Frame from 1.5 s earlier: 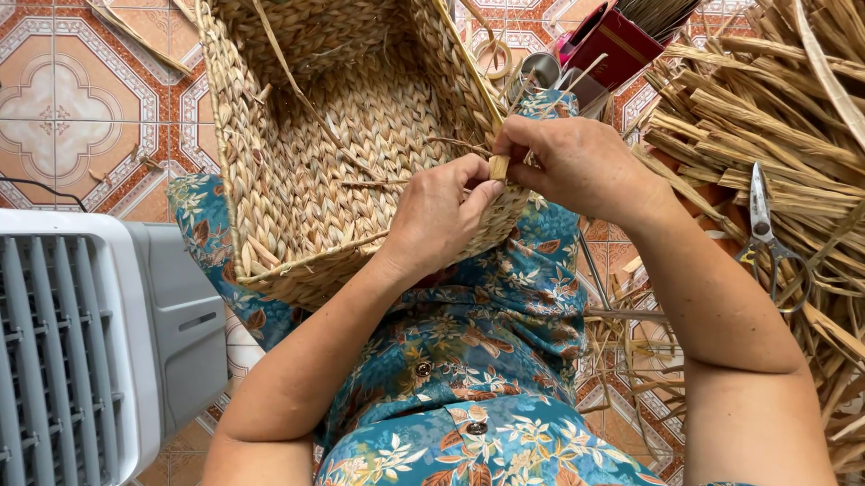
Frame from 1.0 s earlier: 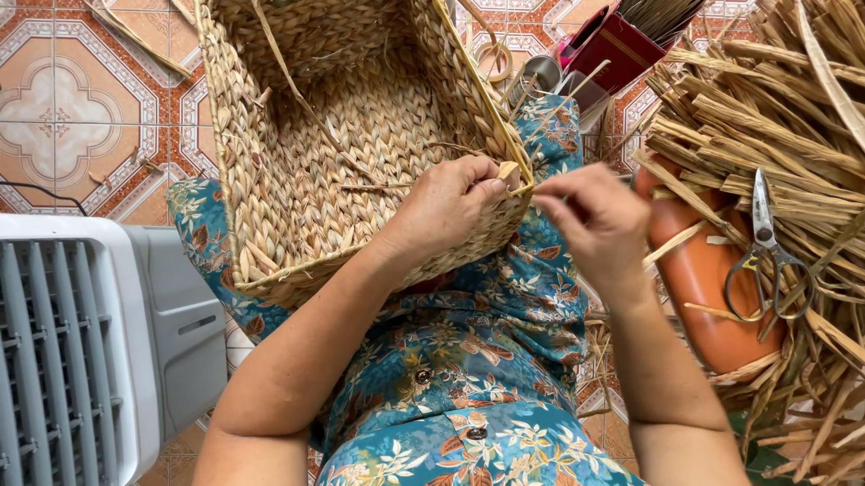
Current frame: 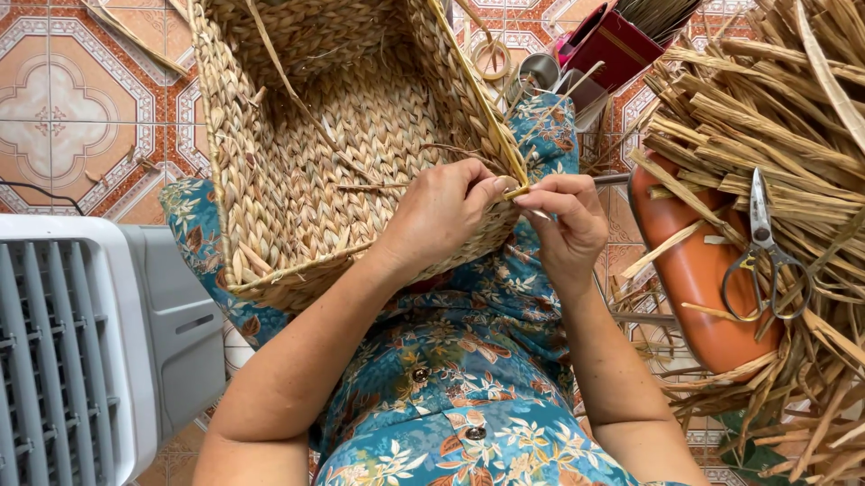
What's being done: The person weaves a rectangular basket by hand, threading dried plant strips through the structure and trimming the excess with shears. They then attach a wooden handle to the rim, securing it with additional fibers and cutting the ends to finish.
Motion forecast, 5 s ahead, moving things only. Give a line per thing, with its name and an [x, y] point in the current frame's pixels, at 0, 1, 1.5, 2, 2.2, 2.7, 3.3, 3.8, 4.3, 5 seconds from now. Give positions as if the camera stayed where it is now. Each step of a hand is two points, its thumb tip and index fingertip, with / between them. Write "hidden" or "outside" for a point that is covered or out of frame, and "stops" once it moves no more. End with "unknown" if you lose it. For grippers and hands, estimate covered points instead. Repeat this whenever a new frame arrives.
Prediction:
rectangular woven basket: [351, 149] [343, 145] [340, 163] [349, 163] [345, 166] [347, 170] stops
short dried plant strip: [530, 207] [506, 147] [482, 184] [482, 194] [484, 205] [489, 211] [493, 208] [491, 213] [499, 211] [510, 239]
left hand: [501, 182]/[491, 191] [497, 183]/[487, 187] [474, 210]/[461, 224] [480, 214]/[469, 212] [490, 232]/[472, 215] [489, 230]/[467, 204] [490, 218]/[474, 210] [487, 232]/[467, 214] [495, 206]/[478, 214] [490, 210]/[475, 209]
right hand: [523, 208]/[525, 202] [554, 160]/[542, 145] [512, 241]/[498, 216] [491, 177]/[473, 170] [488, 197]/[480, 181] [497, 199]/[496, 189] [500, 202]/[497, 180] [494, 211]/[486, 194] [515, 230]/[519, 209] [521, 241]/[527, 241]

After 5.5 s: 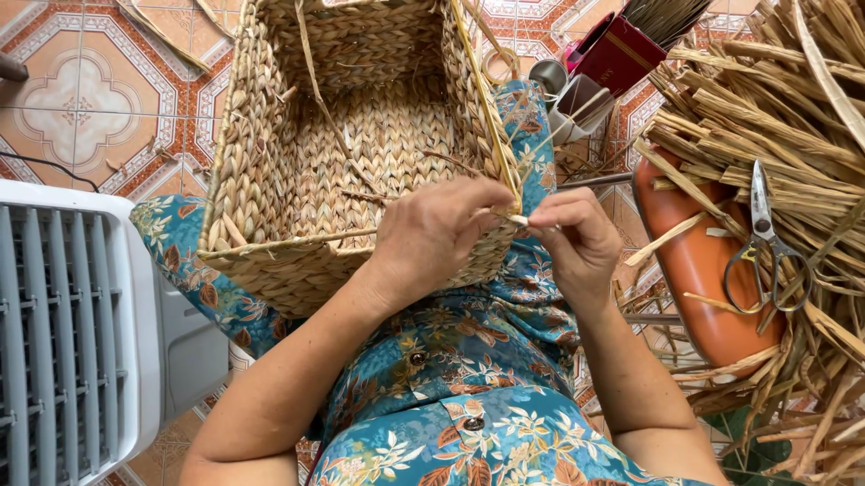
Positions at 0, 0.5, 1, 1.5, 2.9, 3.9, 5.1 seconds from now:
metal shears: [764, 235] [764, 235] [764, 235] [764, 235] [760, 234] [699, 278] [484, 272]
long dried plant strip: [824, 78] [824, 78] [837, 121] outside [251, 345] [401, 326] [371, 310]
short dried plant strip: [516, 219] [505, 178] [527, 187] [529, 219] stops
left hand: [497, 217]/[500, 198] [504, 213]/[506, 203] [512, 207]/[503, 208] [519, 231]/[520, 207] [156, 274]/[162, 262] [426, 243]/[430, 237] [425, 245]/[424, 236]
right hand: [533, 222]/[540, 219] [515, 179]/[521, 174] [858, 175]/outside [773, 193]/[779, 193] [751, 293]/[776, 284] [661, 283]/[710, 252] [471, 305]/[494, 222]

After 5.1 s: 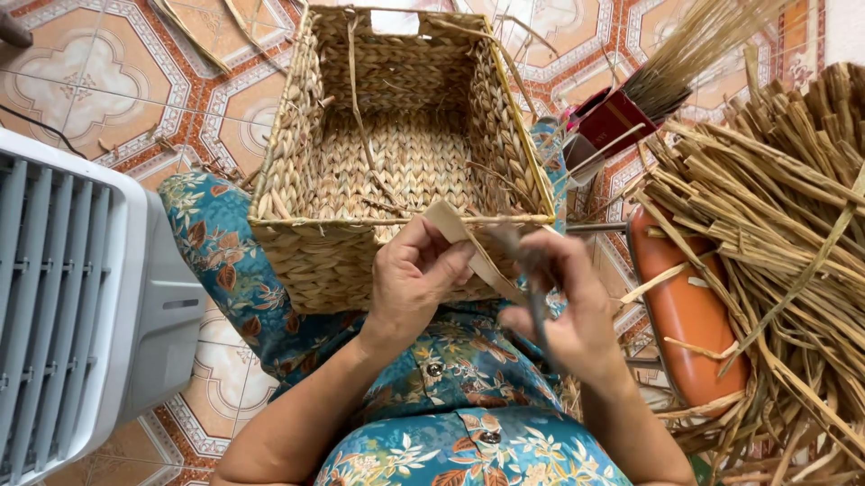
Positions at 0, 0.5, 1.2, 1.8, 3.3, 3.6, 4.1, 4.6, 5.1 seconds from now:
metal shears: [530, 277] [491, 271] [498, 277] [522, 267] [511, 284] [508, 286] [595, 278] [720, 311] [528, 291]
long dried plant strip: [493, 274] [472, 265] [485, 284] [506, 281] [495, 264] [496, 273] [513, 310] [524, 312] [520, 314]
left hand: [466, 249]/[465, 241] [462, 251]/[460, 250] [478, 269]/[478, 260] [480, 279]/[498, 249] [475, 256]/[478, 251] [477, 259]/[481, 255] [482, 268]/[484, 263] [487, 265]/[493, 259] [496, 279]/[507, 276]
right hand: [506, 308]/[535, 236] [480, 328]/[508, 260] [487, 335]/[506, 274] [502, 318]/[508, 268] [489, 334]/[508, 267] [492, 335]/[504, 273] [563, 301]/[581, 257] [689, 316]/[724, 289] [517, 357]/[534, 279]

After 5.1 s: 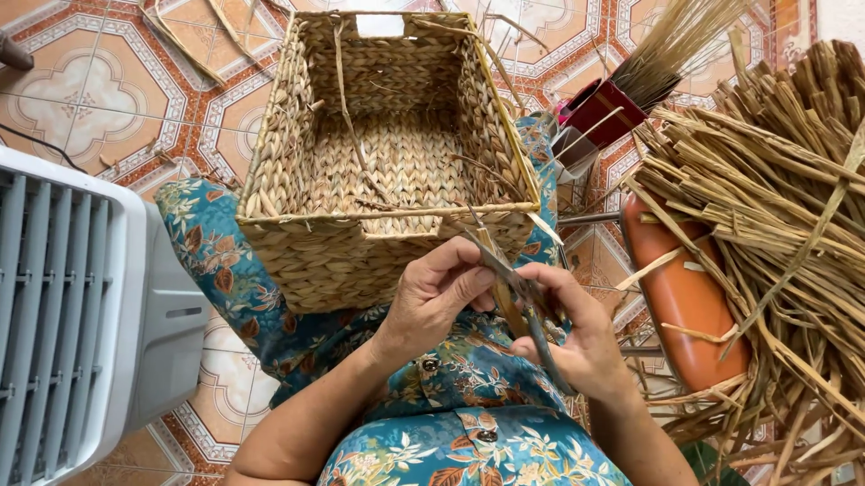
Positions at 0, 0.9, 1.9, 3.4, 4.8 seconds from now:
metal shears: [516, 283] [753, 265] stops
long dried plant strip: [511, 308] [489, 275] [527, 291] [525, 249] [740, 313]
left hand: [485, 274]/[496, 270] [423, 258]/[431, 252] [330, 405]/[360, 398] [513, 282]/[498, 289] [684, 374]/[734, 317]
right hand: [510, 351]/[525, 272] [730, 290]/[765, 265] [665, 227]/[639, 228] [514, 260]/[512, 256] [806, 243]/[802, 247]

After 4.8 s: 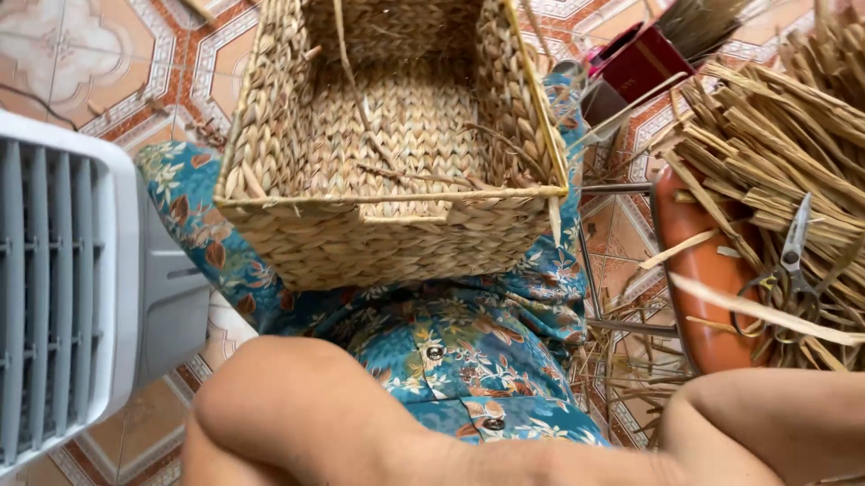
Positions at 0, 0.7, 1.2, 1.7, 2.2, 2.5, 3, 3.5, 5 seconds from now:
rectangular woven basket: [392, 135] [374, 145] [376, 144] [378, 142] [367, 139] [367, 141] [365, 140] [368, 136] [376, 138]
long dried plant strip: [764, 311] [696, 275] [668, 218] [668, 226] [676, 242] [714, 128] [599, 73] [648, 86] [561, 76]
short dried plant strip: [556, 220] [556, 220] [556, 220] [577, 198] [558, 185] hidden hidden hidden hidden
left hand: [711, 441]/[787, 383] [514, 217]/[518, 205] [525, 213]/[515, 209] [533, 209]/[521, 206] [527, 201]/[511, 201] [533, 212]/[523, 205] [528, 199]/[514, 201] [526, 195]/[515, 191] [525, 190]/[513, 187]
right hand: [848, 235]/[843, 238] [555, 224]/[564, 210] [550, 224]/[559, 206] [557, 203]/[563, 178] [818, 280]/[799, 272] [834, 182]/[812, 186] outside/[835, 115] outside/[637, 33] [528, 104]/[532, 110]

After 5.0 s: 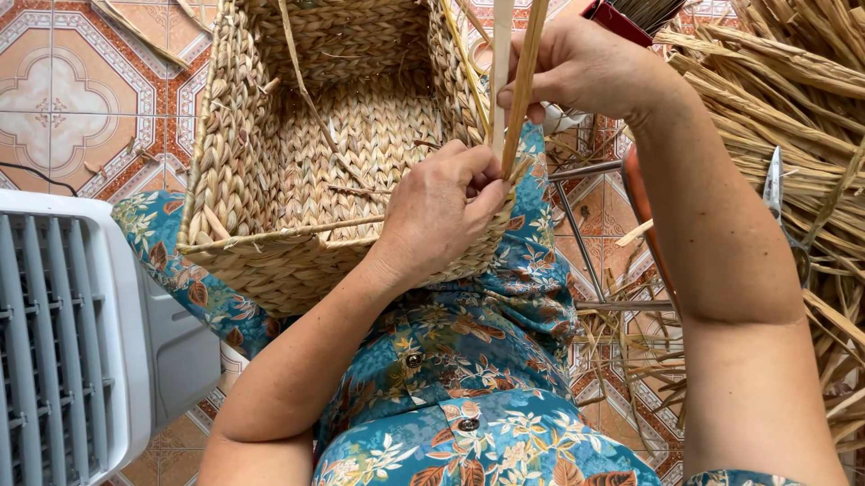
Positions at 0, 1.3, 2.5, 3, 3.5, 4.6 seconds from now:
long dried plant strip: [527, 68] [441, 55] [691, 238] [601, 81] [609, 89] [534, 58]
left hand: [503, 185]/[492, 183] [500, 187]/[486, 193] [499, 213]/[501, 201] [514, 205]/[496, 201] [500, 215]/[487, 204] [499, 221]/[495, 190]
right hand: [500, 99]/[505, 104] [528, 211]/[528, 188] outside unknown

